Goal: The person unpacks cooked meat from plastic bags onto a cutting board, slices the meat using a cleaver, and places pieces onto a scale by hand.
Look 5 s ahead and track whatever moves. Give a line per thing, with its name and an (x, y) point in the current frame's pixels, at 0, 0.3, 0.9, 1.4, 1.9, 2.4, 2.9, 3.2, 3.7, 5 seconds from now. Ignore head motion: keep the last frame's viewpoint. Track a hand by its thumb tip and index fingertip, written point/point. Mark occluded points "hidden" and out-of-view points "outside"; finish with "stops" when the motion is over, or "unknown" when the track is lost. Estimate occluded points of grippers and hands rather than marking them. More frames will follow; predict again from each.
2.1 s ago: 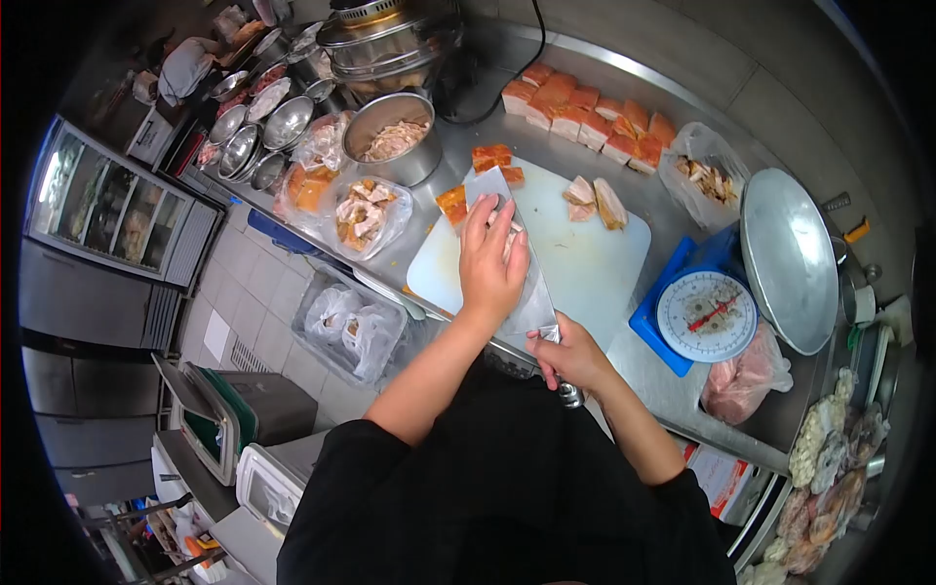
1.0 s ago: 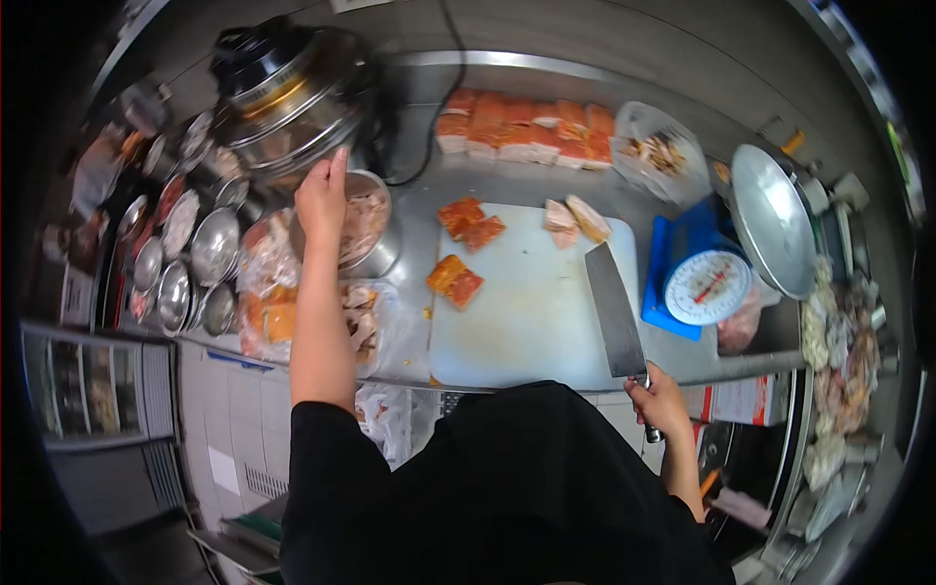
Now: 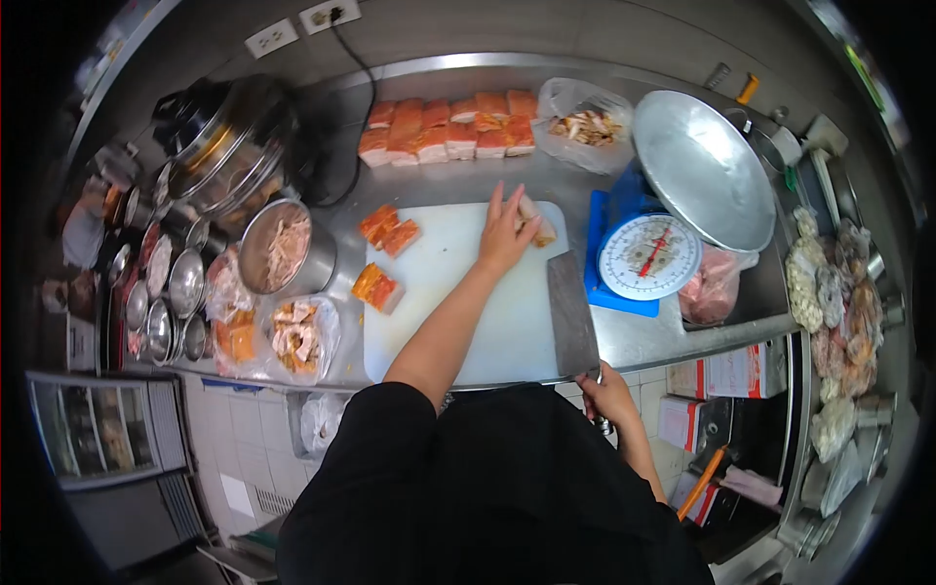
steel cleaver: (573, 319) (571, 318) (564, 315) (563, 315) (531, 315) (540, 280) (539, 280) (542, 280) (540, 281) (522, 298)
orange-skinned pork belly chunk: (379, 288) (379, 288) (387, 274) stops
left hand: (540, 215)/(525, 191) (489, 282)/(484, 258) (396, 283)/(368, 252) (399, 278)/(375, 243) stops
right hand: (579, 375)/(580, 373) (577, 374)/(580, 372) (574, 375)/(580, 373) (573, 374)/(577, 371) (562, 367)/(569, 354) (565, 329)/(572, 326) (564, 333)/(572, 322) (564, 334)/(569, 319) (564, 334)/(570, 324) (561, 341)/(569, 327)

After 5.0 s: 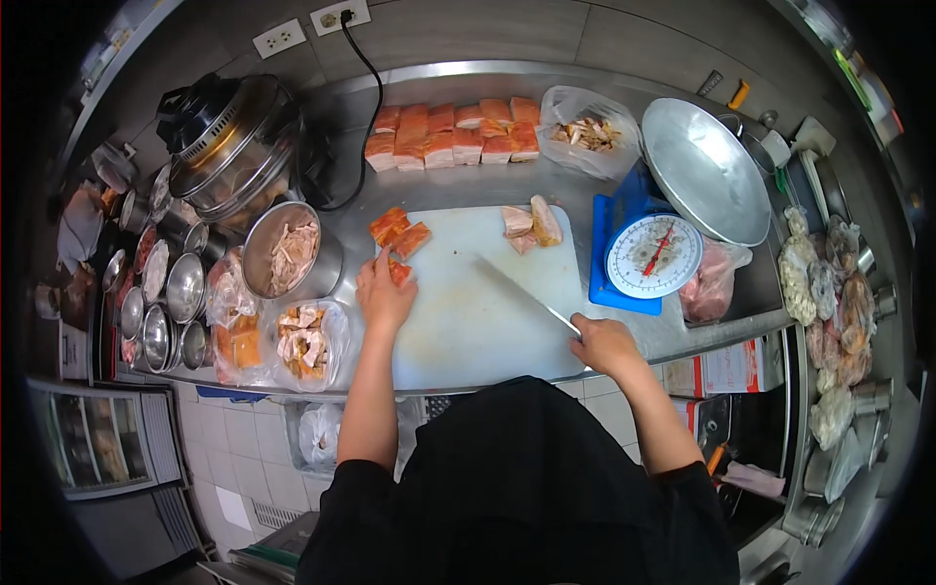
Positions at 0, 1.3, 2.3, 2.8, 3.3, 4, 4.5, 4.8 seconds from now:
steel cleaver: (532, 298) (531, 303) (531, 303) (531, 303) (524, 302) (479, 321) hidden hidden
left hand: (411, 280)/(386, 244) (410, 282)/(387, 243) (413, 279)/(387, 243) (393, 339)/(358, 322) (456, 499)/(449, 500) (400, 495)/(396, 497) (376, 446)/(357, 455) (373, 442)/(374, 444)
right hand: (575, 338)/(581, 324) (573, 423)/(559, 432) (592, 418)/(593, 414) (598, 425)/(596, 419) (581, 349)/(577, 331) (514, 338)/(516, 330) (579, 458)/(581, 458) (541, 458)/(546, 456)

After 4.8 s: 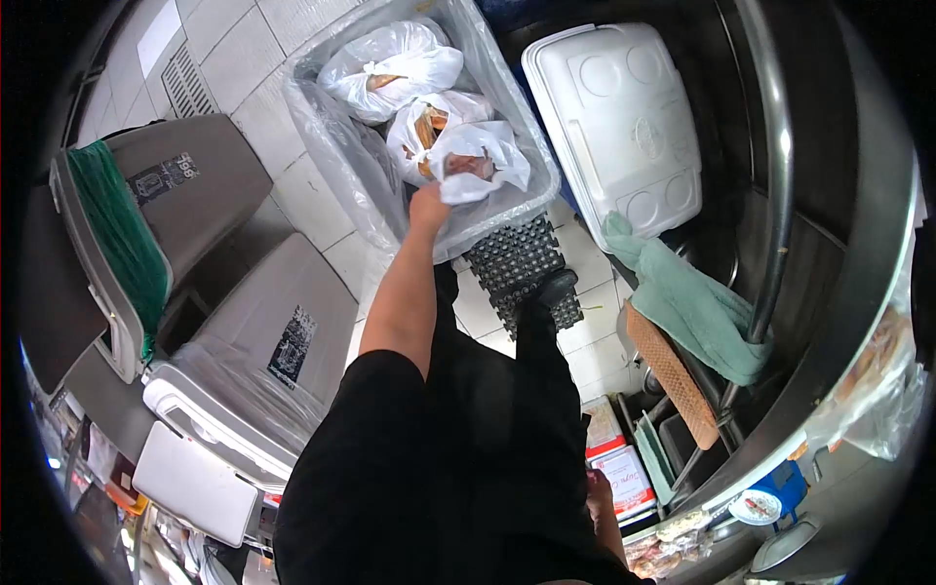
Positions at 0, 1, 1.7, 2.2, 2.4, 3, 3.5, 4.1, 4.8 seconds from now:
steel cleaver: hidden (773, 471) (722, 519) (740, 530) (736, 531) (733, 540) (733, 528) (731, 540) (731, 523)
white plastic bag: (477, 161) hidden (793, 538) (758, 515) (761, 552) (758, 460) (764, 496) (739, 451) (755, 494)
plastic-wrapped slab of cooked pork: (468, 167) hidden outside (767, 571) outside outside outside (772, 543) (767, 568)
right hand: (586, 470)/(584, 467) (731, 514)/(739, 511) (665, 557)/(665, 552) (681, 563)/(681, 560) (677, 564)/(677, 561) (675, 575)/(677, 570) (678, 566)/(679, 558) (679, 575)/(683, 569) (685, 557)/(694, 547)

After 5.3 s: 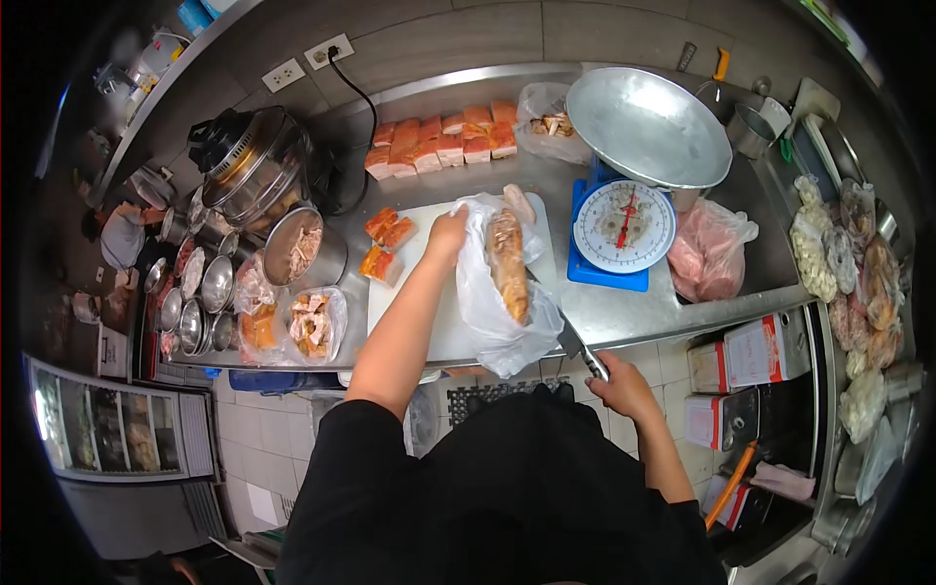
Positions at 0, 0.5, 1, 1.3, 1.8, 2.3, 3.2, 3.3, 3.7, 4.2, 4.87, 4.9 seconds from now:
steel cleaver: (563, 331) (566, 327) (567, 299) (559, 300) (565, 327) (581, 288) (384, 521) (378, 555) (376, 561) (451, 398) (566, 308) (566, 309)
white plastic bag: (500, 292) (480, 298) (470, 307) (463, 309) (512, 315) (487, 200) (335, 581) outside outside outside hidden hidden
plastic-wrapped slab of cooked pork: (507, 266) (508, 253) (465, 272) (464, 271) (462, 297) (475, 293) (475, 293) (475, 293) (475, 293) (475, 293) (473, 279) (474, 279)
left hand: (472, 205)/(468, 218) (391, 233)/(413, 228) (445, 321)/(416, 292) (432, 319)/(431, 306) (527, 325)/(536, 320) (446, 179)/(448, 161) (350, 552)/(341, 546) outside outside (366, 493)/(363, 487) (439, 290)/(430, 289) (440, 292)/(438, 290)
right hand: (589, 379)/(594, 355) (576, 367)/(574, 356) (602, 379)/(608, 361) (588, 376)/(595, 359) (583, 374)/(588, 356) (617, 371)/(616, 351) (441, 509)/(426, 497) (418, 538)/(406, 528) (412, 554)/(402, 544) (506, 475)/(508, 451) (603, 382)/(609, 364) (603, 382)/(608, 363)

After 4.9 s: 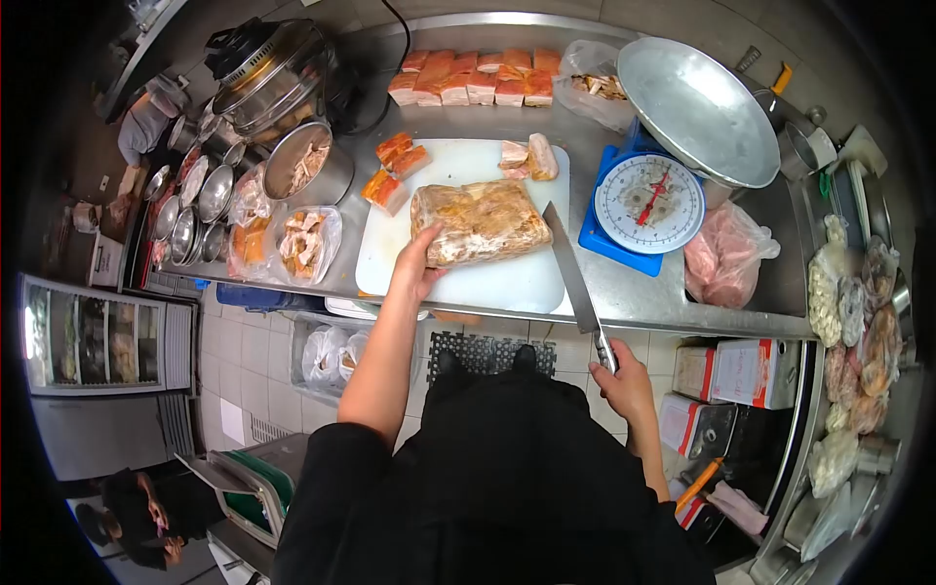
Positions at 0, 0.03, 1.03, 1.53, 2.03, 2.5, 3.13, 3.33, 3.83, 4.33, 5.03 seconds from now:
steel cleaver: (572, 273) (571, 274) (526, 212) (529, 211) (558, 256) (549, 251) (553, 248) (554, 249) (553, 253) (565, 262) (548, 253)
plastic-wrapped slab of cooked pork: (480, 222) (480, 223) (464, 216) (464, 216) (474, 222) (466, 193) (460, 227) (457, 226) (459, 227) stops
left hand: (441, 226)/(432, 225) (442, 229)/(440, 227) (420, 246)/(427, 244) (397, 255)/(407, 259) (436, 216)/(417, 199) (437, 218)/(421, 179) (416, 252)/(413, 247) (410, 249)/(409, 241) (417, 250)/(419, 238) (416, 247)/(421, 232) (425, 191)/(421, 199)
right hand: (594, 361)/(604, 343) (594, 361)/(604, 342) (559, 296)/(575, 273) (571, 295)/(585, 272) (574, 349)/(588, 332) (557, 342)/(565, 324) (560, 342)/(563, 324) (563, 343)/(567, 323) (561, 350)/(566, 332) (570, 356)/(574, 340) (558, 342)/(563, 325)

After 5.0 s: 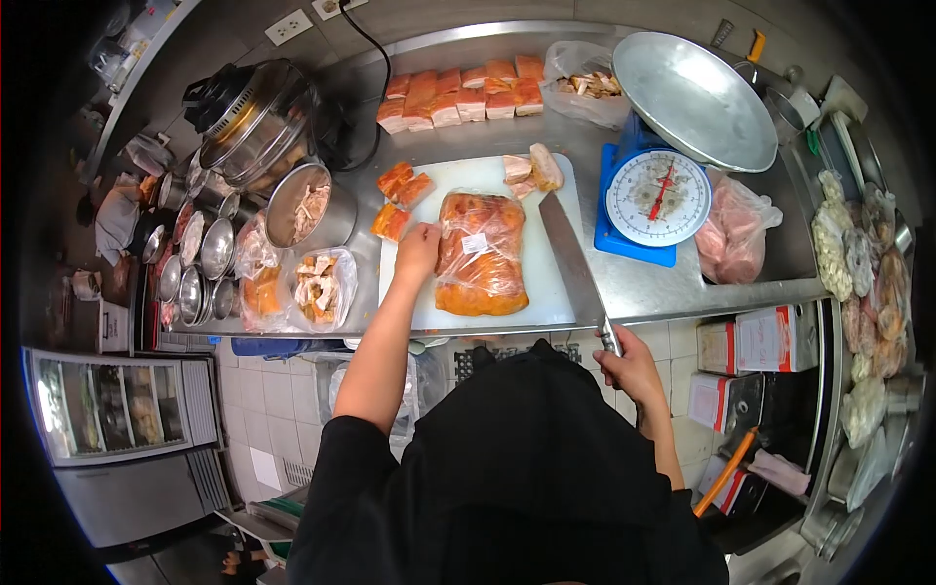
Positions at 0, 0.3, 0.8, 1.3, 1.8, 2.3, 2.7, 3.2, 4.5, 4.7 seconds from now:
steel cleaver: (572, 265) (554, 264) (541, 264) (565, 222) (573, 268) (595, 264) (598, 275) (594, 268) (566, 264) (564, 273)
plastic-wrapped slab of cooked pork: (481, 253) (491, 255) (488, 261) (471, 207) (505, 256) (507, 257) (501, 267) (485, 283) (485, 289) (480, 255)
left hand: (437, 219)/(433, 228) (461, 216)/(471, 224) (460, 223)/(462, 224) (454, 242)/(429, 203) (462, 280)/(488, 255) (524, 253)/(536, 234) (512, 229)/(516, 219) (467, 240)/(440, 253) (447, 283)/(431, 270) (455, 268)/(430, 230)
right hand: (596, 350)/(596, 332) (581, 347)/(587, 325) (580, 346)/(588, 320) (591, 341)/(590, 319) (595, 357)/(596, 339) (613, 356)/(615, 341) (614, 371)/(616, 352) (609, 366)/(612, 346) (580, 357)/(584, 336) (577, 340)/(580, 320)

